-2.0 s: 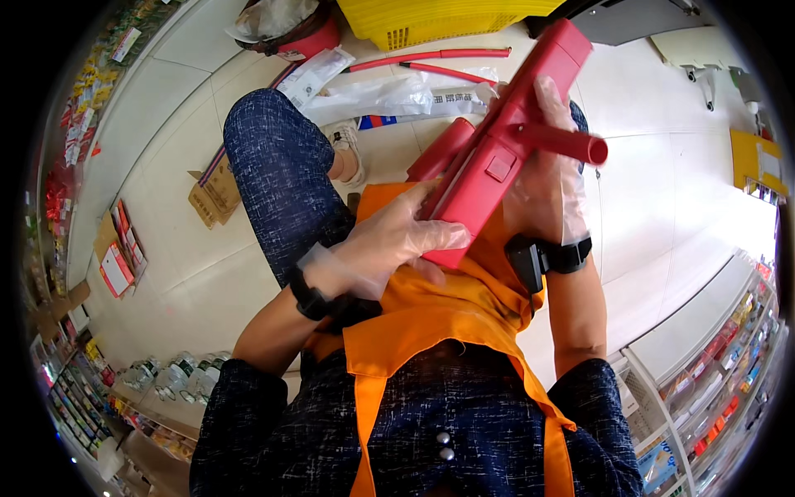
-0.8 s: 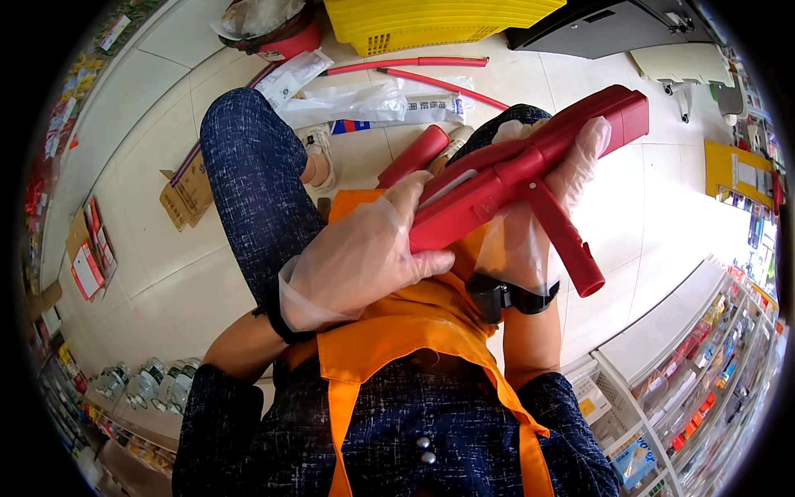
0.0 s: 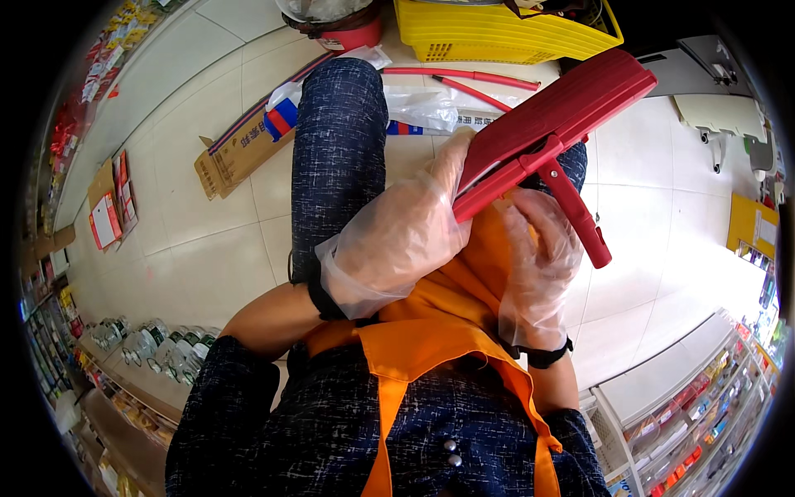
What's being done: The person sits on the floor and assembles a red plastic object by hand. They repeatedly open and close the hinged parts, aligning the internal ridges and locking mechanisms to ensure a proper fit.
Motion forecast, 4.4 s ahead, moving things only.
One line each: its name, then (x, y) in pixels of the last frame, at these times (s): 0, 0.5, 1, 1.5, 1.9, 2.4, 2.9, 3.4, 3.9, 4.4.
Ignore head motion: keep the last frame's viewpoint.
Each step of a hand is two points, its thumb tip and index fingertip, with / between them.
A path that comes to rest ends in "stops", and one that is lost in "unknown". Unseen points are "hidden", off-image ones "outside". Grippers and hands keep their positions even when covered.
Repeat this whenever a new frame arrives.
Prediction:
red ribbed sponge mop head: (534, 117) (538, 126) (509, 127) (481, 136) (480, 154) (465, 152) (490, 152) (501, 157) (427, 158) (396, 164)
red hinged plastic mop head holder: (542, 154) (545, 162) (527, 156) (497, 156) (522, 141) (519, 145) (541, 147) (551, 158) (476, 145) (438, 167)
left hand: (463, 217)/(459, 135) (481, 228)/(476, 152) (485, 280)/(476, 178) (460, 185)/(478, 179) (486, 192)/(469, 136) (471, 171)/(467, 130) (508, 205)/(479, 110) (507, 236)/(476, 126) (438, 216)/(416, 117) (401, 252)/(363, 138)
right hand: (507, 216)/(519, 196) (503, 210)/(515, 205) (506, 203)/(523, 201) (487, 195)/(502, 192) (504, 183)/(509, 165) (509, 206)/(510, 155) (548, 212)/(526, 171) (530, 213)/(533, 202) (460, 211)/(480, 189) (417, 214)/(400, 186)

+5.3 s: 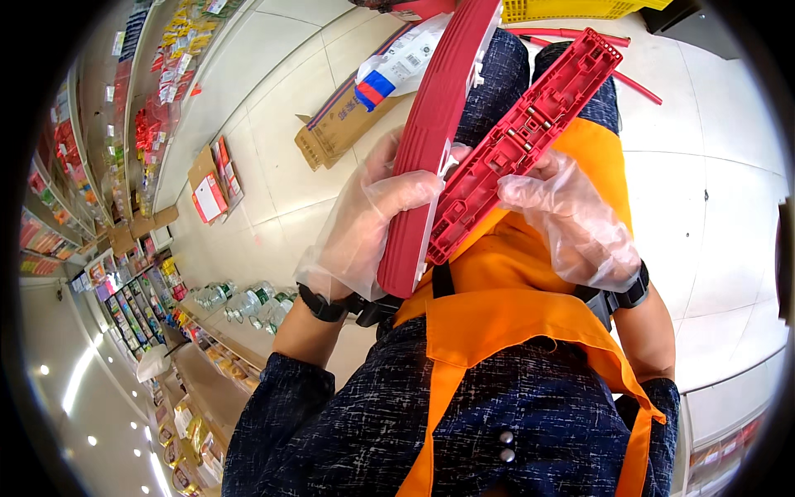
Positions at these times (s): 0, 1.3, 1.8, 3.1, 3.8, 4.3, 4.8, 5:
red ribbed sponge mop head: (430, 137) (446, 125) (463, 131) (495, 118) (487, 125) (476, 126) (438, 110) (431, 104)
red hinged plastic mop head holder: (519, 137) (503, 112) (513, 115) (547, 116) (560, 111) (541, 112) (494, 107) (482, 99)
left hand: (437, 177)/(437, 131) (470, 170)/(444, 119) (490, 178)/(460, 122) (502, 184)/(493, 123) (505, 179)/(500, 123) (497, 174)/(480, 114) (439, 128)/(467, 107) (420, 124)/(467, 114)
right hand: (505, 186)/(484, 157) (502, 156)/(493, 156) (516, 155)/(511, 149) (539, 196)/(539, 117) (578, 159)/(552, 115) (549, 145)/(526, 131) (493, 148)/(497, 140) (482, 152)/(485, 131)

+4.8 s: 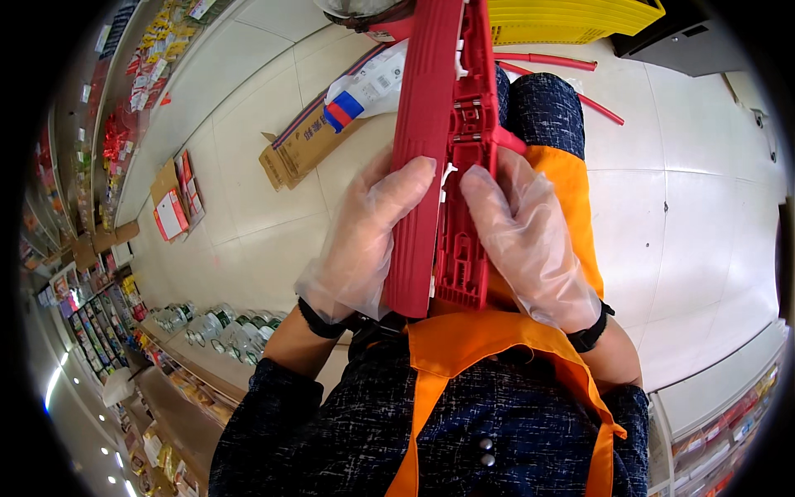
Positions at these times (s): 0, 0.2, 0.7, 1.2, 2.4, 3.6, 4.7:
red ribbed sponge mop head: (421, 139) (414, 132) (413, 134) (407, 127) (418, 122) (331, 163) (317, 201)
red hinged plastic mop head holder: (472, 137) (463, 129) (459, 124) (453, 117) (460, 110) (350, 118) (330, 149)
left hand: (425, 158)/(446, 135) (405, 153)/(446, 143) (423, 157)/(418, 116) (400, 153)/(430, 124) (438, 154)/(413, 107) (284, 140)/(340, 90) (326, 240)/(316, 92)
right hand: (470, 177)/(472, 167) (462, 181)/(463, 160) (458, 198)/(453, 149) (458, 202)/(458, 123) (425, 259)/(458, 117) (452, 269)/(467, 158) (484, 242)/(511, 179)

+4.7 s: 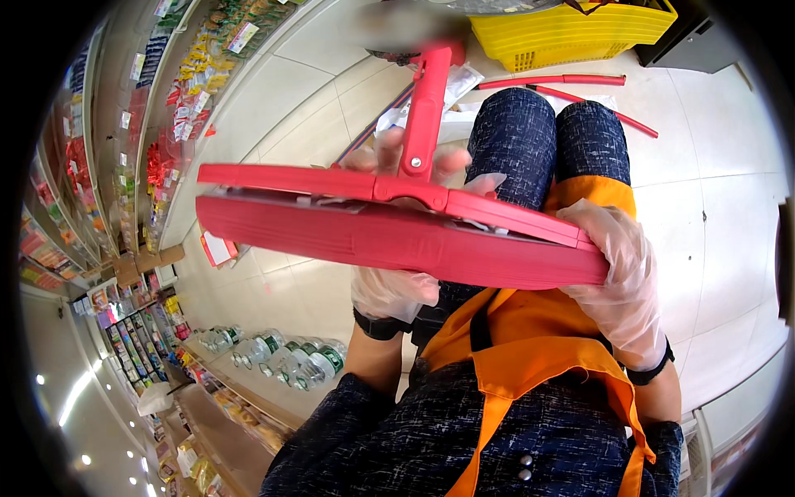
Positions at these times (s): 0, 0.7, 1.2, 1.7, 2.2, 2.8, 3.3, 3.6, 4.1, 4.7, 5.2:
red ribbed sponge mop head: (397, 241) (435, 258) (472, 264) (446, 216) (444, 218) (444, 204) (442, 197) (433, 199) (441, 198) (449, 197) (446, 187)
red hinged plastic mop head holder: (407, 191) (474, 215) (517, 219) (506, 207) (490, 213) (466, 172) (482, 178) (485, 185) (491, 186) (494, 189) (486, 178)
left hand: (421, 281)/(390, 137) (524, 307)/(485, 191) (429, 333)/(420, 176) (446, 233)/(436, 168) (425, 225)/(437, 174) (321, 206)/(377, 147) (331, 177)/(392, 140) (280, 220)/(374, 113) (299, 182)/(382, 109) (337, 146)/(379, 117) (359, 134)/(411, 100)
right hand: (545, 273)/(569, 214) (543, 262)/(558, 203) (579, 259)/(592, 215) (541, 289)/(566, 224) (531, 314)/(558, 262) (556, 286)/(587, 224) (541, 278)/(563, 205) (512, 276)/(533, 203) (511, 271)/(526, 204) (503, 248)/(527, 210) (493, 254)/(518, 178)

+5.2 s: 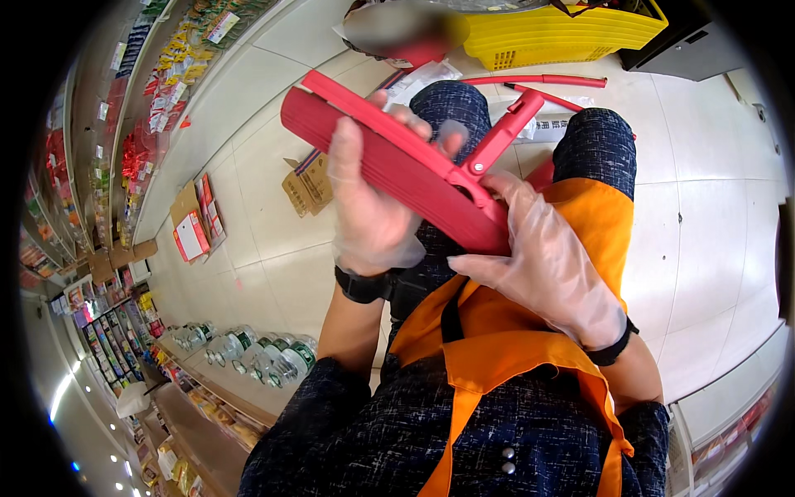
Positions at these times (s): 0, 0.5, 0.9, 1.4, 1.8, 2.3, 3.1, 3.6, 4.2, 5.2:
red ribbed sponge mop head: (416, 184) (437, 169) (444, 200) (474, 199) (481, 189) (469, 195) (465, 205) (468, 202) (463, 203) (482, 210)
red hinged plastic mop head holder: (457, 176) (476, 163) (491, 193) (537, 191) (547, 190) (528, 207) (538, 213) (547, 221) (546, 221) (548, 230)
left hand: (329, 129)/(384, 95) (432, 132)/(454, 112) (447, 156)/(483, 140) (488, 168)/(518, 144) (503, 179)/(515, 136) (474, 194)/(504, 146) (474, 233)/(491, 162) (483, 261)/(497, 163) (479, 257)/(492, 162) (517, 286)/(504, 162)
right hand: (463, 253)/(491, 176) (485, 231)/(496, 175) (530, 198)/(537, 143) (539, 210)/(531, 176) (543, 217)/(530, 182) (551, 224)/(562, 146) (522, 243)/(535, 191) (542, 228)/(586, 172) (547, 212)/(596, 189) (558, 195)/(597, 171)

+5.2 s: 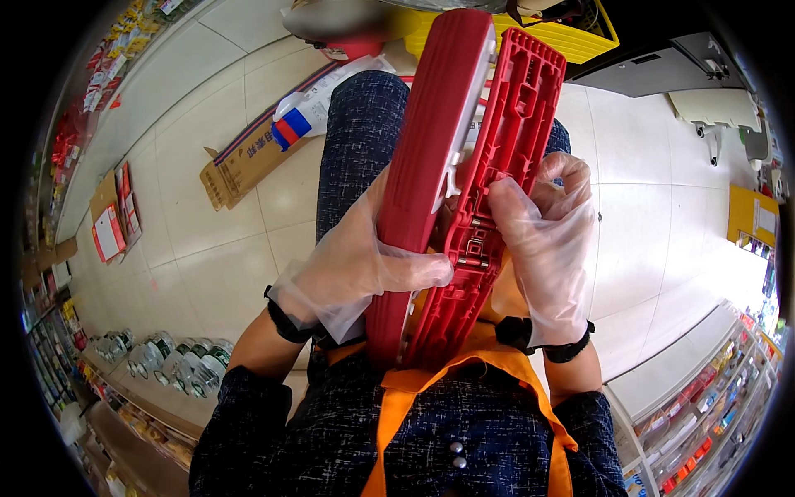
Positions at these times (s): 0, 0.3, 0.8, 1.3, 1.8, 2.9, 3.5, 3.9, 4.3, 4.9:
red ribbed sponge mop head: (417, 196) (404, 192) (402, 198) (398, 195) (374, 193) (385, 195) (382, 198) (393, 199) (386, 200) (403, 194)
red hinged plastic mop head holder: (484, 217) (472, 212) (464, 213) (460, 215) (446, 214) (449, 209) (440, 212) (433, 209) (424, 205) (442, 209)
left hand: (457, 270)/(440, 152) (443, 252)/(426, 151) (434, 233)/(425, 162) (429, 233)/(424, 165) (398, 218)/(403, 155) (383, 129)/(424, 156) (396, 145)/(416, 162) (412, 156)/(430, 159) (403, 165)/(414, 162) (406, 171)/(439, 176)
right hand: (496, 184)/(534, 164) (492, 206)/(497, 153) (479, 201)/(469, 153) (472, 175)/(472, 152) (475, 212)/(446, 159) (465, 158)/(484, 107) (481, 131)/(461, 124) (493, 135)/(470, 118) (502, 144)/(466, 134) (474, 201)/(445, 157)

